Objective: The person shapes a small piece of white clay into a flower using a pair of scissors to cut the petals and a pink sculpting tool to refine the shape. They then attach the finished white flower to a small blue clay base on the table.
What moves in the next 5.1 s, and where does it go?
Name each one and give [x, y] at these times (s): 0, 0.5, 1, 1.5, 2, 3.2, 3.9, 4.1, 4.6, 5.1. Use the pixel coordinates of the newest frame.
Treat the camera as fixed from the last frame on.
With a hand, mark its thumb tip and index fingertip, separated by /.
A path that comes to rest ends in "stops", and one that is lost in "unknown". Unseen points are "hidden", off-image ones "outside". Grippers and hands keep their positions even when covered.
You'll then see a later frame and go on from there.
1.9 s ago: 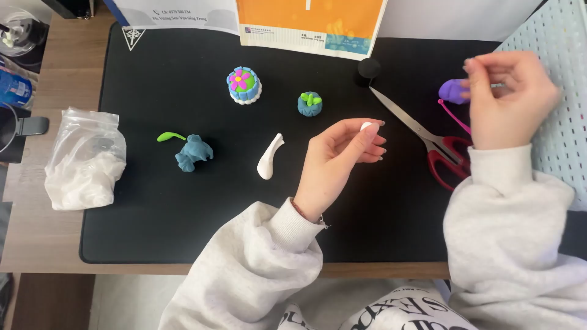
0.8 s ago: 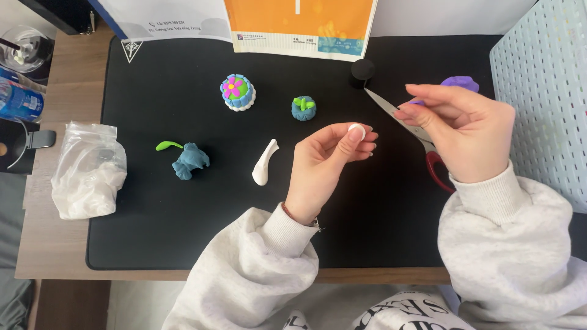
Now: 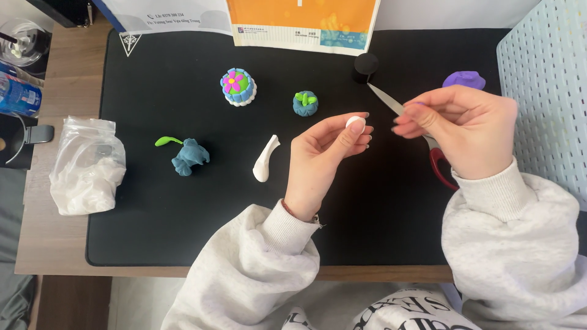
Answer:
small white clay piece: [356, 124] [353, 124] [353, 123] [350, 121] [348, 126] [358, 127] [370, 131] [370, 131] [364, 132] [373, 141]
tiny purple clay bit: hidden hidden hidden hidden hidden [392, 127] [370, 132] [370, 133] [371, 137] [372, 142]
left hand: [359, 126]/[366, 117] [361, 128]/[363, 115] [357, 128]/[360, 114] [355, 124]/[358, 113] [355, 131]/[357, 118] [350, 123]/[365, 114] [362, 132]/[375, 123] [359, 129]/[373, 122] [366, 133]/[372, 125] [366, 136]/[364, 139]
right hand: [404, 107]/[408, 104] [394, 120]/[404, 110] [397, 117]/[407, 101] [408, 102]/[412, 97] [398, 114]/[407, 107] [381, 135]/[385, 121] [370, 130]/[377, 127] [369, 131]/[374, 127] [394, 117]/[388, 111] [378, 148]/[376, 126]

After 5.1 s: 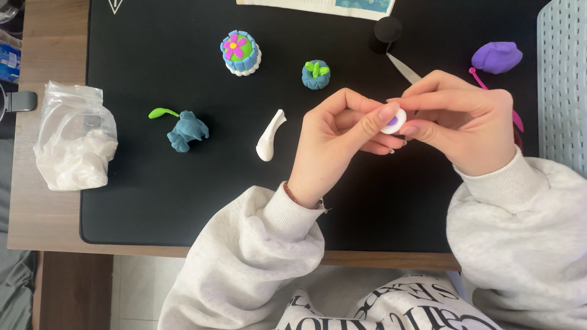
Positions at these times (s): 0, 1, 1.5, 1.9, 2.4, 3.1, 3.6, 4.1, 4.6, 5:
small white clay piece: [393, 120] [409, 109] [409, 114] [404, 113] [399, 122] [404, 116] [394, 120] [397, 123] [400, 127] [402, 111]
tiny purple clay bit: [393, 121] [407, 109] [405, 114] hidden hidden hidden hidden hidden hidden hidden
left hand: [389, 114]/[384, 117] [397, 125]/[402, 101] [397, 125]/[397, 114] [393, 122]/[399, 101] [395, 122]/[387, 109] [397, 121]/[405, 111] [387, 111]/[389, 131] [392, 115]/[401, 114] [395, 117]/[401, 120] [405, 127]/[406, 109]
right hand: [397, 129]/[398, 103] [403, 110]/[419, 98] [406, 114]/[416, 106] [406, 112]/[417, 106] [395, 132]/[398, 105] [398, 121]/[409, 119] [393, 119]/[398, 111] [388, 122]/[402, 114] [393, 124]/[406, 119] [411, 107]/[410, 103]

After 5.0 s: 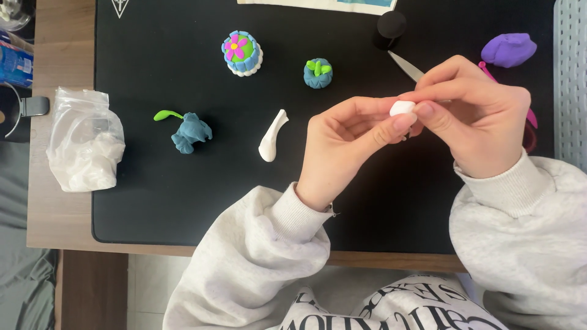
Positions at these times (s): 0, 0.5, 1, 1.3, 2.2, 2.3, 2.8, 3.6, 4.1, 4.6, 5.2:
small white clay piece: [403, 109] [406, 116] [385, 102] [387, 106] [354, 106] [350, 120] [356, 115] [342, 102] [361, 95] [353, 100] [355, 102]
red-handled scissors: [446, 109] [446, 109] [446, 109] [446, 109] [483, 139] [492, 139] [493, 152] [485, 164] [467, 182] [446, 180] [444, 181]
left hand: [404, 126]/[406, 107] [395, 116]/[405, 109] [371, 99]/[393, 74] [377, 106]/[402, 87] [342, 107]/[370, 88] [339, 112]/[354, 117] [344, 101]/[364, 104] [335, 90]/[353, 93] [366, 110]/[368, 71] [350, 103]/[358, 90] [351, 107]/[360, 89]
right hand: [413, 104]/[413, 100] [401, 116]/[408, 102] [428, 91]/[425, 82] [453, 72]/[449, 65] [497, 177]/[506, 127] [511, 183]/[516, 130] [492, 199]/[487, 157] [481, 205]/[473, 165] [488, 221]/[445, 188] [472, 214]/[429, 181] [464, 219]/[444, 179]

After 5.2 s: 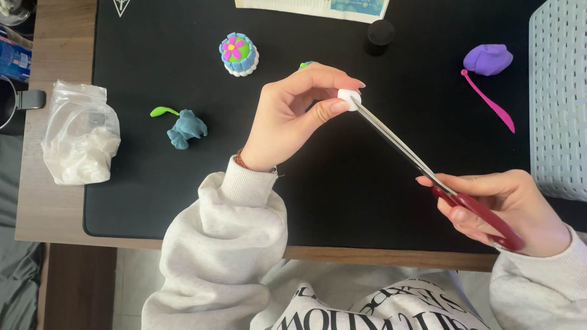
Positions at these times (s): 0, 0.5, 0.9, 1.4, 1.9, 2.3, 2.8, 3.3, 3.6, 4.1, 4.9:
small white clay piece: [349, 99] [337, 78] [340, 89] [347, 97] [348, 100] [347, 92] [339, 79] [346, 96] [349, 99] [349, 100] [337, 86]
red-handled scissors: [432, 179] [442, 179] [440, 178] [438, 177] [432, 176] [433, 179] [452, 170] [442, 173] [440, 173] [437, 171] [453, 171]
left hand: [345, 103]/[354, 87] [323, 78]/[339, 62] [336, 91]/[344, 84] [343, 100]/[351, 91] [343, 103]/[352, 93] [340, 94]/[350, 86] [319, 76]/[343, 66] [335, 88]/[356, 93] [338, 91]/[357, 95] [341, 91]/[357, 96] [323, 80]/[345, 77]
right hand: [451, 216]/[432, 178] [465, 217]/[428, 186] [462, 220]/[442, 178] [463, 220]/[441, 178] [455, 214]/[436, 180] [456, 221]/[436, 182] [468, 212]/[444, 173] [461, 216]/[441, 173] [459, 214]/[439, 174] [458, 212]/[440, 172] [469, 219]/[456, 168]

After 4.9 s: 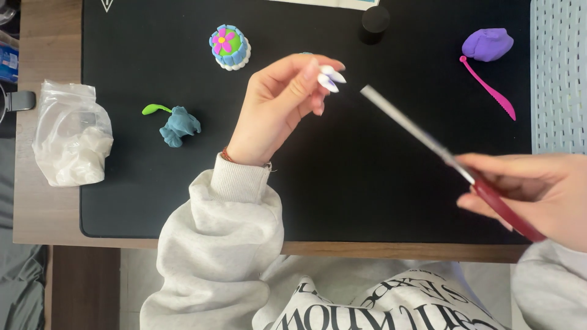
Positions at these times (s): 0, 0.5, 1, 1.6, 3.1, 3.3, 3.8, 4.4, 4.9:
small white clay piece: [330, 78] [336, 78] [345, 82] [354, 86] [358, 89] [360, 89] [349, 83] [341, 88] [334, 88]
red-handled scissors: [453, 162] [465, 129] [427, 114] [427, 114] [427, 114] [427, 114] [427, 114] [462, 108] [428, 82]
left hand: [315, 72]/[338, 68] [318, 69]/[337, 66] [333, 83]/[357, 69] [351, 98]/[366, 71] [353, 99]/[366, 73] [347, 93]/[367, 75] [352, 101]/[359, 86] [349, 106]/[349, 71] [345, 99]/[343, 74]
right hand: [469, 211]/[456, 159] [469, 161]/[483, 123] [358, 106]/[367, 76] [366, 89]/[368, 80] [366, 82]/[364, 75] [371, 77]/[364, 71] [426, 115]/[456, 91] [427, 97]/[422, 72] [377, 82]/[377, 77]

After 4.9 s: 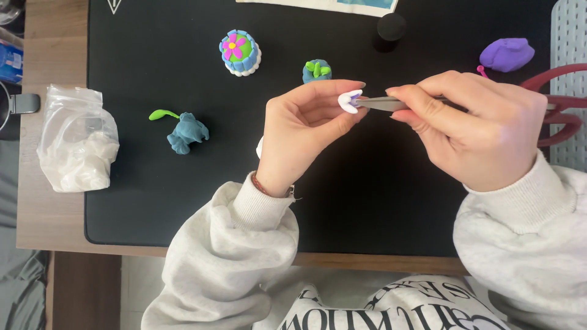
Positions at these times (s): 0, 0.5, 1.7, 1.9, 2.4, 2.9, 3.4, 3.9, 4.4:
small white clay piece: [350, 102] [351, 101] [369, 114] [369, 113] [368, 117] [366, 119] [368, 116] [369, 102] [369, 105]
red-handled scissors: [459, 105] [450, 101] [487, 101] [488, 102] [489, 103] [480, 105] [482, 101] [511, 98] [494, 107]
left hand: [363, 114]/[360, 88] [364, 118]/[362, 90] [360, 107]/[374, 95] [362, 106]/[375, 94] [366, 111]/[376, 100] [362, 109]/[375, 100] [360, 105]/[377, 90] [347, 105]/[369, 93] [360, 114]/[367, 80]
right hand: [394, 95]/[395, 90] [390, 94]/[389, 91] [415, 88]/[409, 88] [408, 90]/[411, 89] [411, 83]/[405, 93] [398, 93]/[402, 94] [412, 93]/[408, 93] [446, 99]/[445, 75] [422, 109]/[420, 92]

